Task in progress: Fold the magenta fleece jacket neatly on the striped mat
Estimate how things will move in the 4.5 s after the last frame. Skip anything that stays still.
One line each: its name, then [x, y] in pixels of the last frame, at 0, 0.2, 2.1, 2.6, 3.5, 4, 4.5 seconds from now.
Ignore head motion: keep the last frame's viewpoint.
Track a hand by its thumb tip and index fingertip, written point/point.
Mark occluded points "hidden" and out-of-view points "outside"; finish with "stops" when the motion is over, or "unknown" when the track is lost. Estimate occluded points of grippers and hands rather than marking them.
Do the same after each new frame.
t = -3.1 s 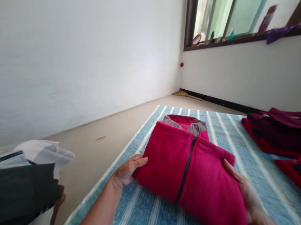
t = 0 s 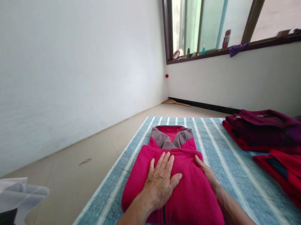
magenta fleece jacket with gray collar: [171, 174] [171, 173] [169, 135] [172, 146] stops
left hand: [181, 174]/[174, 157] [181, 175]/[174, 158] [170, 128]/[169, 117] [173, 134]/[169, 133] [180, 139]/[173, 134] [156, 130]/[153, 131] [158, 129]/[156, 128]
right hand: [190, 157]/[180, 157] [190, 158]/[180, 157] [183, 111]/[179, 110] unknown

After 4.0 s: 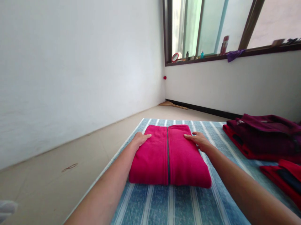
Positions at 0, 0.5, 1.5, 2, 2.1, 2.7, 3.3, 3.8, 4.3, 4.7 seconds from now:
magenta fleece jacket with gray collar: [169, 155] [169, 155] outside outside outside outside outside outside outside outside
left hand: [152, 134]/[148, 135] [154, 134]/[152, 132] outside unknown
right hand: [183, 135]/[190, 133] [186, 131]/[186, 133] outside unknown

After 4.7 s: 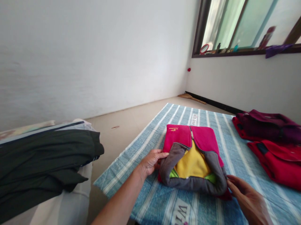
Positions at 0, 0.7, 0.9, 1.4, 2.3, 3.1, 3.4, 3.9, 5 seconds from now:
magenta fleece jacket with gray collar: [194, 159] [193, 157] [192, 157] [191, 156] [189, 156] [188, 156] [188, 156] stops
left hand: [170, 155]/[171, 154] [171, 153]/[169, 150] [171, 155]/[169, 157] [171, 144]/[172, 146] [170, 140]/[171, 140] [169, 138]/[167, 137] [172, 140]/[171, 138] [172, 145]/[169, 145] [174, 150]/[171, 146]
right hand: [227, 180]/[225, 177] [226, 179]/[224, 177] [225, 179]/[223, 176] [225, 172]/[221, 171] [217, 145]/[214, 145] [216, 146]/[213, 149] [216, 146]/[213, 148] [218, 150]/[216, 151] [196, 157]/[194, 146]

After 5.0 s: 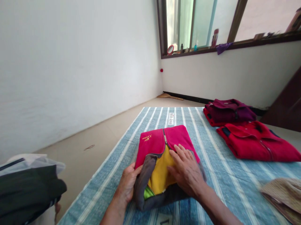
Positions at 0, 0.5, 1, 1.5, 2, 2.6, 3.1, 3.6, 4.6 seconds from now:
left hand: [149, 164]/[147, 159] [147, 167]/[145, 158] [157, 179]/[159, 162] [164, 192]/[170, 181] [164, 198]/[169, 186] [175, 180]/[177, 166] [175, 180]/[177, 166] [173, 182]/[176, 166] [171, 181]/[176, 167]
right hand: [172, 165]/[170, 152] [168, 174]/[169, 155] [177, 173]/[172, 154] [179, 193]/[173, 181] [184, 197]/[173, 185] [187, 204]/[173, 190] [186, 205]/[173, 192] [181, 200]/[173, 192] [178, 203]/[173, 193]

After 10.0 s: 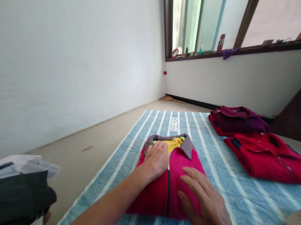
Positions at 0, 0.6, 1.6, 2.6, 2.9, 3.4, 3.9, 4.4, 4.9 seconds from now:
magenta fleece jacket with gray collar: [169, 175] [169, 182] stops
left hand: [168, 153]/[168, 148] [160, 179]/[158, 165] stops

